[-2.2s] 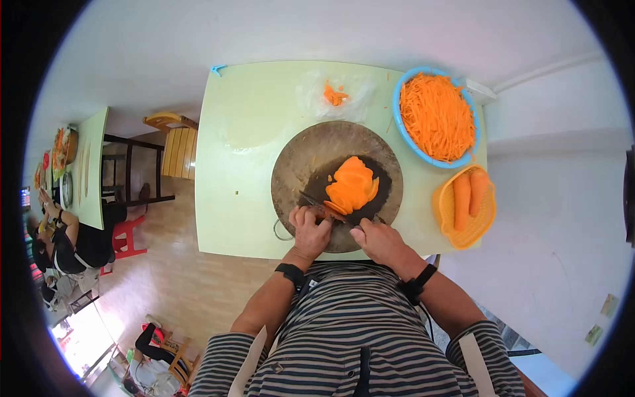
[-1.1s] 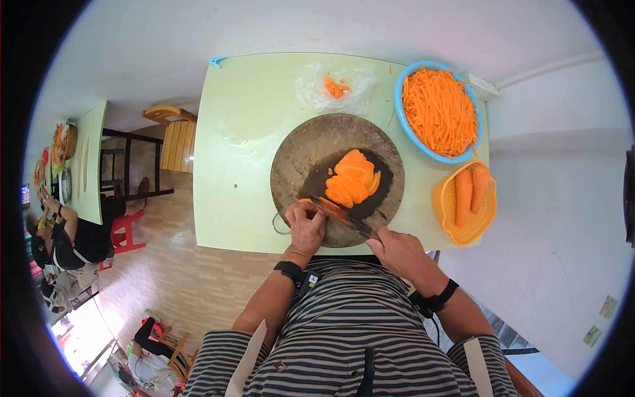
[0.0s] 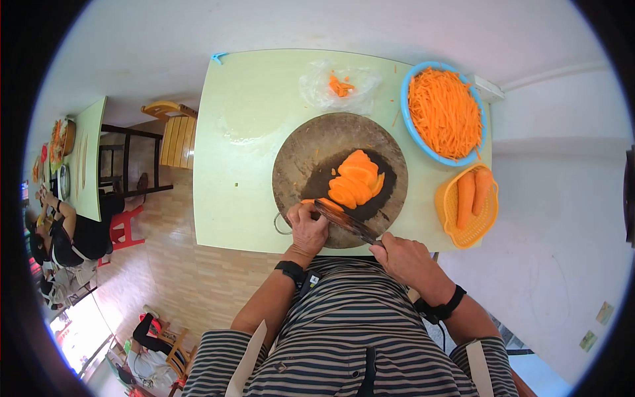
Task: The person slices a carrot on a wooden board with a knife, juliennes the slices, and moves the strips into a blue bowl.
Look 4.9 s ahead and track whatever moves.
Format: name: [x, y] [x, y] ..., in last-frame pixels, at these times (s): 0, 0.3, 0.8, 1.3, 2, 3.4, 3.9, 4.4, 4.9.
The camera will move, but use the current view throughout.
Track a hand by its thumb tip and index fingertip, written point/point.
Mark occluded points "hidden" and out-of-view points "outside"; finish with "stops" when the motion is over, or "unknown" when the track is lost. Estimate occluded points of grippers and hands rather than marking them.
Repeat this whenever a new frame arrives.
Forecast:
dark-bladed kitchen knife: [349, 222] [348, 222] [326, 203] [344, 219] [332, 213] [339, 219] [339, 218] [336, 216] [322, 199]
right hand: [374, 247]/[388, 246] [371, 247]/[387, 247] [355, 228]/[368, 228] [371, 243]/[384, 242] [360, 237]/[376, 238] [366, 243]/[381, 243] [365, 243]/[380, 243] [360, 241]/[376, 242] [349, 220]/[362, 222]

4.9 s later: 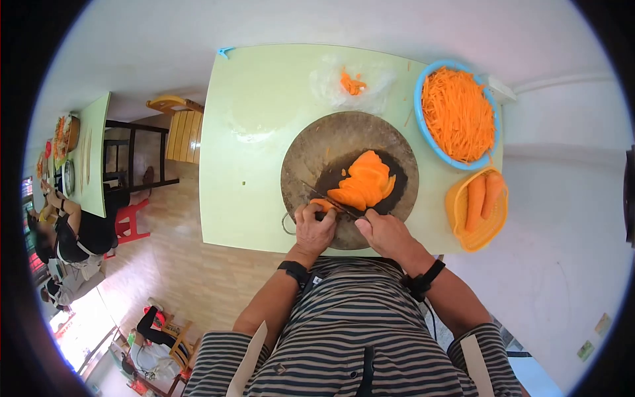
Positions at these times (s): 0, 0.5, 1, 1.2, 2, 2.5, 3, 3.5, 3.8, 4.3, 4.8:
dark-bladed kitchen knife: [331, 200] [348, 221] [330, 208] [329, 199] [338, 218] [330, 199] [342, 221] [321, 204] [321, 202] [342, 213] [340, 224]
left hand: [332, 219]/[335, 210] [330, 217]/[331, 208] [330, 219]/[333, 210] [329, 216]/[331, 207] [327, 219]/[330, 207] [327, 215]/[328, 208] [325, 219]/[328, 205] [327, 217]/[328, 208] [326, 213]/[325, 207] stops
right hand: [358, 223]/[371, 224] [374, 246]/[389, 246] [355, 232]/[371, 232] [354, 221]/[367, 222] [364, 243]/[380, 244] [355, 222]/[366, 224] [367, 248]/[383, 248] [348, 227]/[361, 226] [348, 224]/[363, 225] [363, 232]/[375, 233] [364, 253]/[378, 253]

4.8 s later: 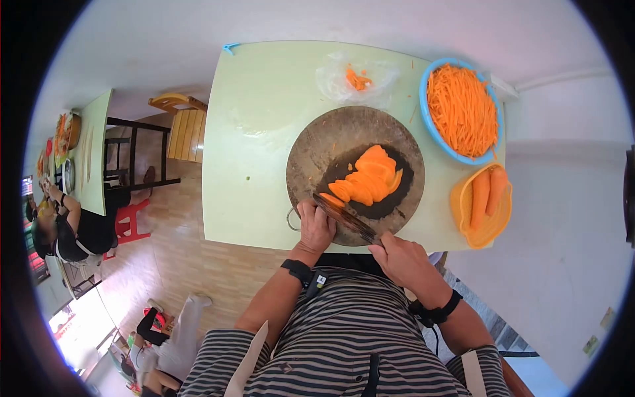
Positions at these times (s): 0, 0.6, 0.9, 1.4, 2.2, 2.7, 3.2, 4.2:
dark-bladed kitchen knife: [347, 218] [334, 204] [350, 203] [366, 219] [358, 223] [344, 210] [346, 202] [323, 191]
right hand: [372, 247]/[387, 247] [357, 230]/[372, 231] [363, 223]/[375, 225] [381, 243]/[393, 245] [380, 250]/[395, 251] [369, 238]/[385, 240] [360, 218]/[370, 222] [343, 215]/[357, 217]

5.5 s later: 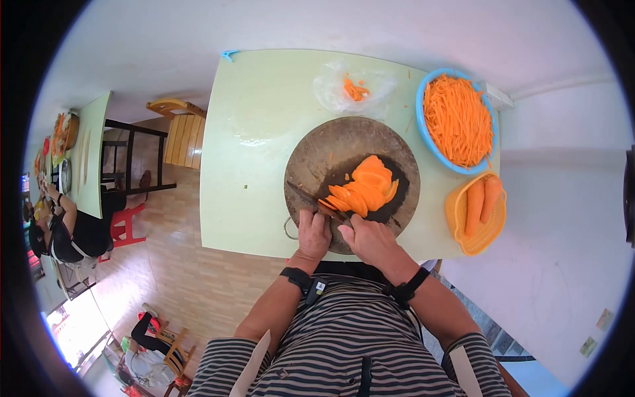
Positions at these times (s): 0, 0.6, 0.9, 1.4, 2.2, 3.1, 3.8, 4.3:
dark-bladed kitchen knife: [316, 202] [330, 201] [343, 220] [332, 209] [320, 192] [335, 210] [309, 185] [329, 201]
right hand: [342, 228]/[357, 229] [357, 229]/[366, 232] [362, 239]/[375, 241] [351, 232]/[362, 234] [349, 219]/[356, 225] [363, 236]/[372, 241] [334, 209]/[344, 215] [356, 226]/[362, 234]

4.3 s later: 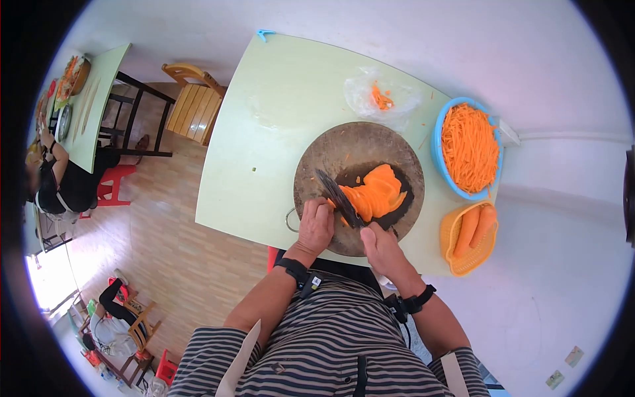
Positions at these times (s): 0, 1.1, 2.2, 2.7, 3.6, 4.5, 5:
dark-bladed kitchen knife: [340, 199] [322, 184] [339, 198] [340, 199] [354, 183] [395, 216] [424, 213]
left hand: [328, 211]/[331, 205] [329, 214]/[332, 206] [327, 209]/[329, 205] [326, 211]/[329, 206] [328, 208]/[330, 203] [348, 231]/[349, 219] [349, 216]/[332, 191]
right hand: [363, 228]/[366, 238] [346, 211]/[350, 219] [361, 225]/[361, 235] [361, 226]/[363, 236] [375, 215]/[369, 230] [409, 249]/[396, 261] [426, 246]/[413, 255]

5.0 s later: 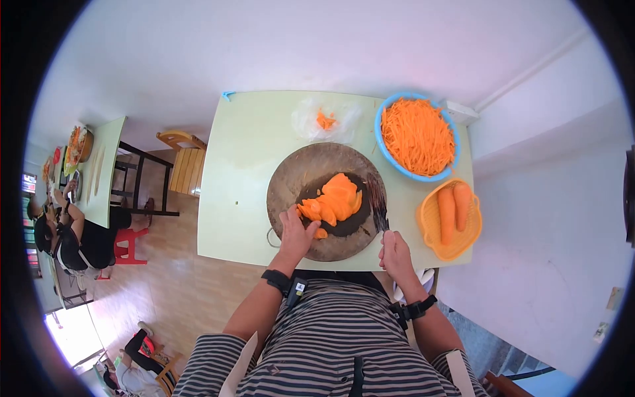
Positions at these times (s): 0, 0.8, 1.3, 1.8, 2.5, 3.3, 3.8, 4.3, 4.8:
dark-bladed kitchen knife: [378, 202] [328, 203] [342, 197] [330, 212] [364, 212] [364, 211] [364, 210] [364, 210] [380, 207]
pile of long carrot slices: [333, 199] [308, 195] stops
small carrot slices: [320, 233] [320, 233] [320, 233] [320, 233] [320, 233] [306, 232] [303, 231] [330, 234] [352, 207]
left hand: [316, 223]/[296, 205] [317, 222]/[291, 191] [310, 220]/[283, 191] [309, 218]/[284, 194] [312, 236]/[300, 220] [306, 236]/[300, 233] [301, 233]/[294, 229] [330, 235]/[324, 230] [351, 207]/[348, 201]
right hand: [388, 231]/[382, 245] [336, 231]/[347, 231] [350, 226]/[359, 225] [348, 241]/[357, 237] [377, 241]/[382, 244] [380, 239]/[384, 242] [381, 238]/[384, 241] [379, 240]/[385, 242] [390, 239]/[395, 244]

